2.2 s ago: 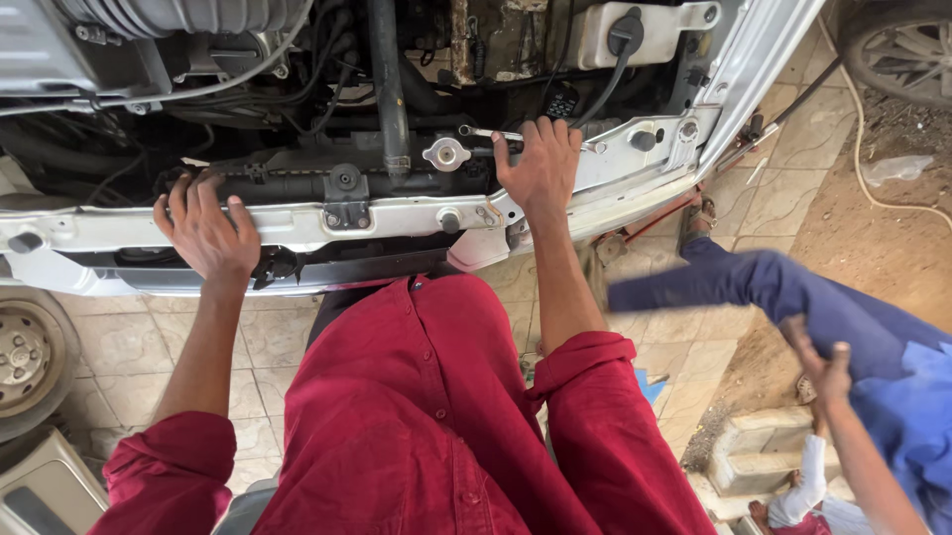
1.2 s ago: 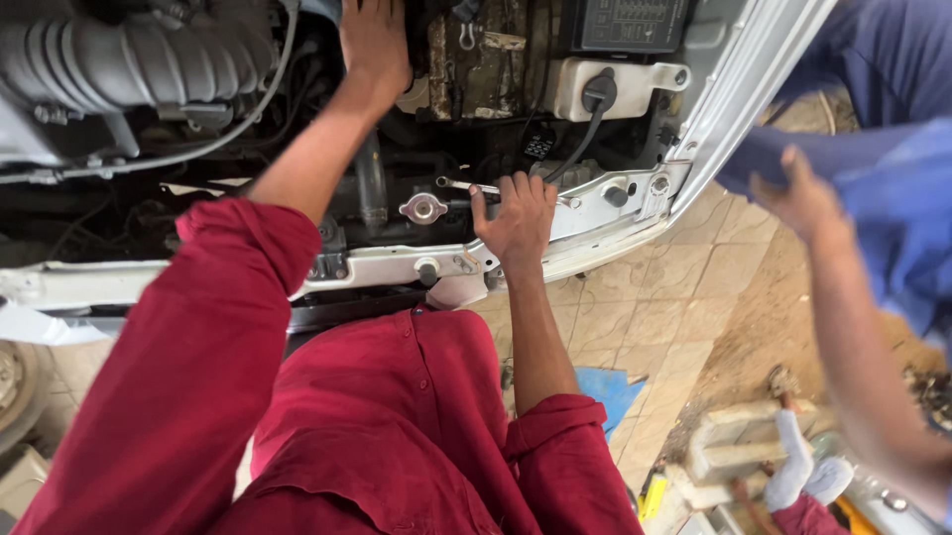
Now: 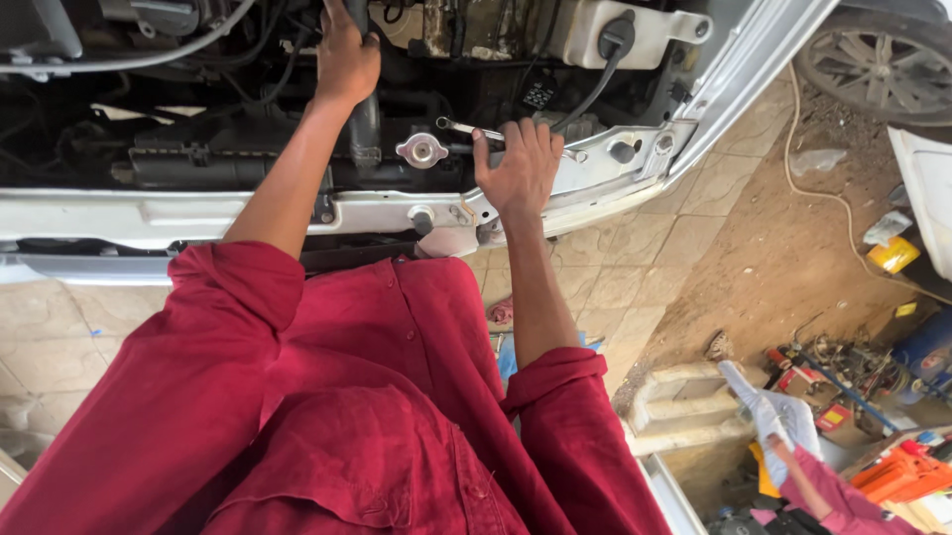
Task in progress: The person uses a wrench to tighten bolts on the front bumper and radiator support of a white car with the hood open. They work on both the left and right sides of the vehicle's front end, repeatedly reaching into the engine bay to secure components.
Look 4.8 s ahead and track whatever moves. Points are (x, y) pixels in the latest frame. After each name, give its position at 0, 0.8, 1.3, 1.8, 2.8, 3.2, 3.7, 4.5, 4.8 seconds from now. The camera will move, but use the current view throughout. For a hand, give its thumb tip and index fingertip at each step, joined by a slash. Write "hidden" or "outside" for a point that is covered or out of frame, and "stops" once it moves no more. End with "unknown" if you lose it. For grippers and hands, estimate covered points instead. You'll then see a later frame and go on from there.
silver ring wrench: (510, 138) (514, 136) (513, 131) (515, 128) (521, 121) (523, 116) (526, 122) (542, 144) (552, 134)
left hand: (372, 33)/outside (365, 30)/outside (368, 25)/outside (465, 19)/outside unknown
right hand: (477, 129)/(501, 137) (480, 127)/(504, 135) (479, 122)/(503, 130) (483, 118)/(506, 129) (488, 113)/(511, 123) (491, 106)/(514, 115) (497, 115)/(520, 122) (509, 143)/(532, 138) (523, 130)/(544, 127)

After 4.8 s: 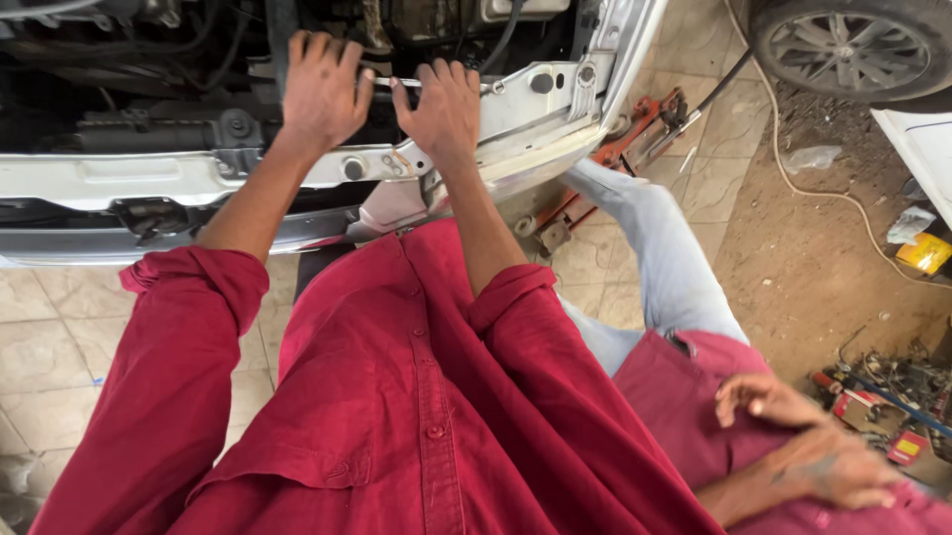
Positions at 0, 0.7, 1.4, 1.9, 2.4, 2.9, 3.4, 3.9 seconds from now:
silver ring wrench: (428, 83) (453, 40) (391, 168) (86, 252) outside (6, 307) outside outside
left hand: (368, 75)/(354, 55) (400, 64)/outside (149, 101)/(141, 59) (43, 242)/(73, 229) outside outside/(17, 269) outside outside
right hand: (396, 80)/(421, 79) (439, 35)/(460, 46) (389, 125)/(391, 139) (79, 258)/(90, 260) (185, 204)/(192, 199) (173, 201)/(188, 202) (113, 163)/(90, 201) (94, 178)/(79, 214)

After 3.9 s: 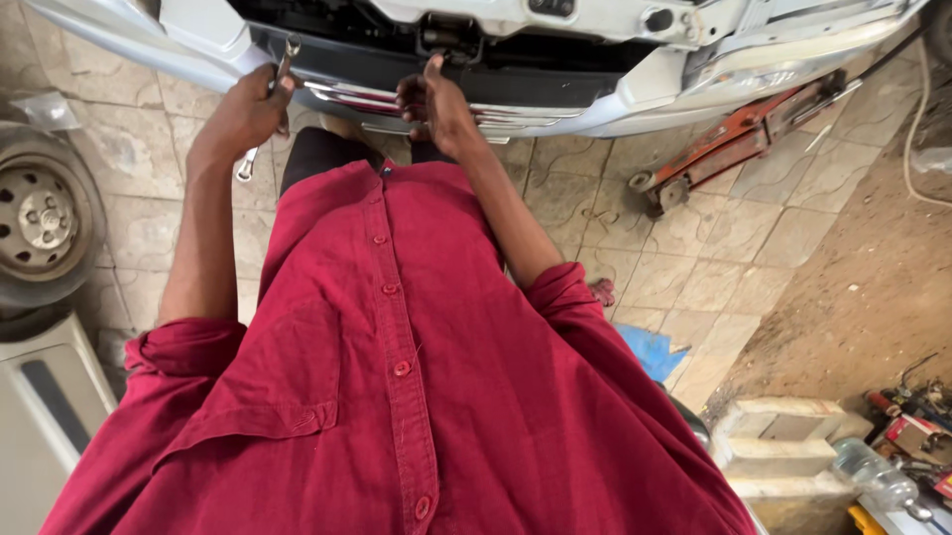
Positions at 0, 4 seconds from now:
right hand: (440, 56)/(403, 96) outside

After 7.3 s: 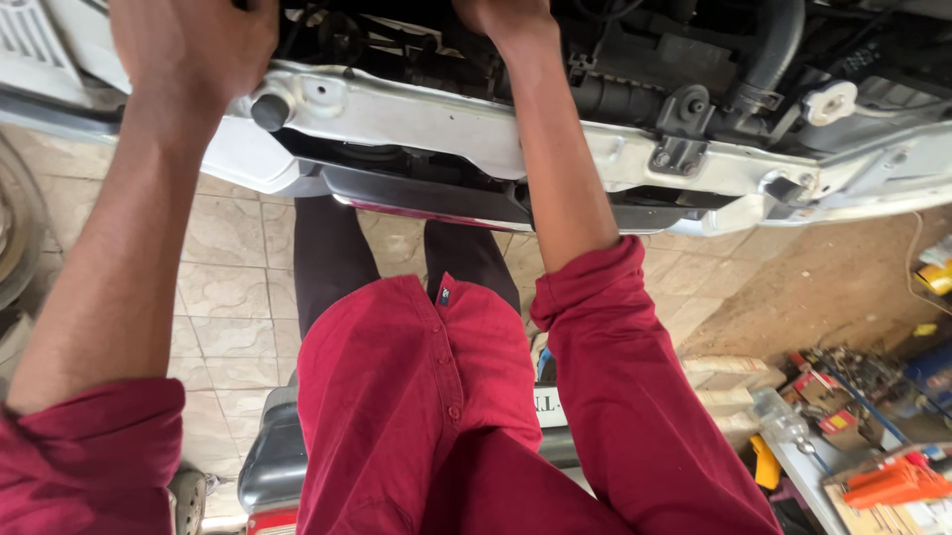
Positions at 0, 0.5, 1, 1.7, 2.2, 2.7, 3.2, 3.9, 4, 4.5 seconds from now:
silver ring wrench: hidden hidden outside outside (212, 28) (219, 96) (305, 206) (314, 237) (307, 224) (329, 164)

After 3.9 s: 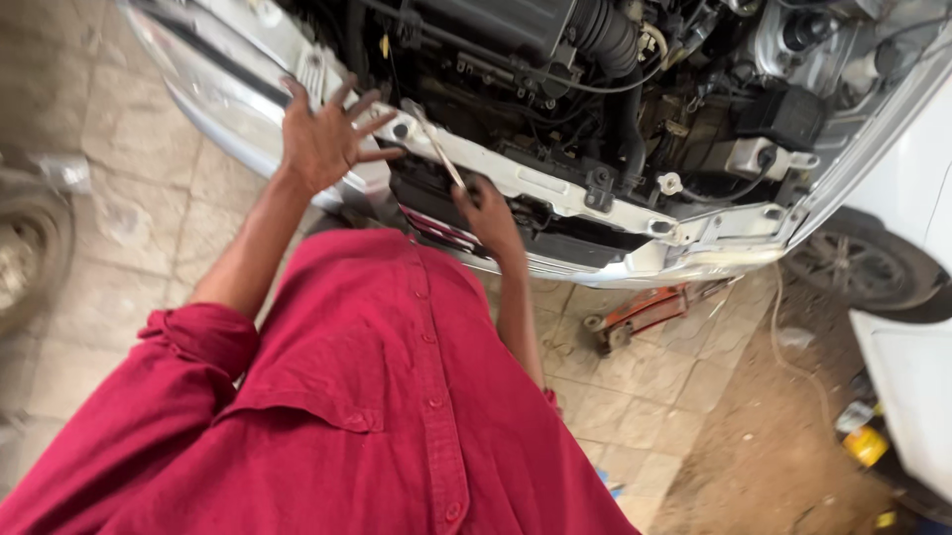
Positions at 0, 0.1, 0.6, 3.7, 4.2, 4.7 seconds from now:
silver ring wrench: (439, 152) (440, 137) (451, 122) (498, 156) (504, 162) (521, 184)
left hand: (276, 79)/(355, 75) (260, 93)/(335, 75) (202, 48)/(282, 37) unknown
right hand: (453, 189)/(460, 190) (451, 174)/(448, 192) (458, 147)/(450, 168) (484, 177)/(483, 193) (491, 183)/(493, 196) (524, 208)/(508, 217)

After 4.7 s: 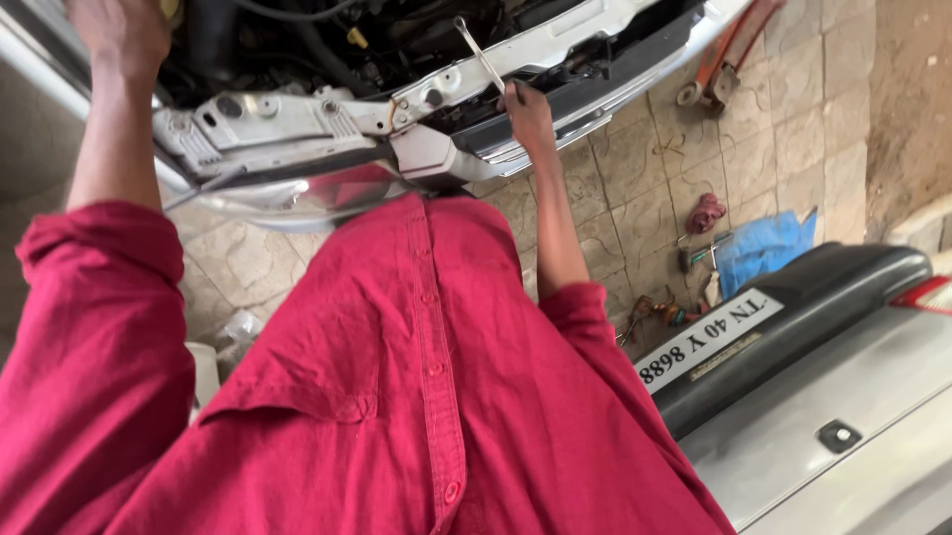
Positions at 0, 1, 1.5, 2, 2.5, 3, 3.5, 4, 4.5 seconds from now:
silver ring wrench: (488, 65) (534, 79) (515, 98) (491, 63) (447, 96) (444, 100) (626, 7) outside outside
right hand: (510, 84)/(504, 107) (552, 98)/(539, 120) (534, 113)/(524, 135) (487, 75)/(487, 83) (458, 102)/(461, 106) (467, 115)/(467, 108) (619, 17)/(614, 12) outside outside

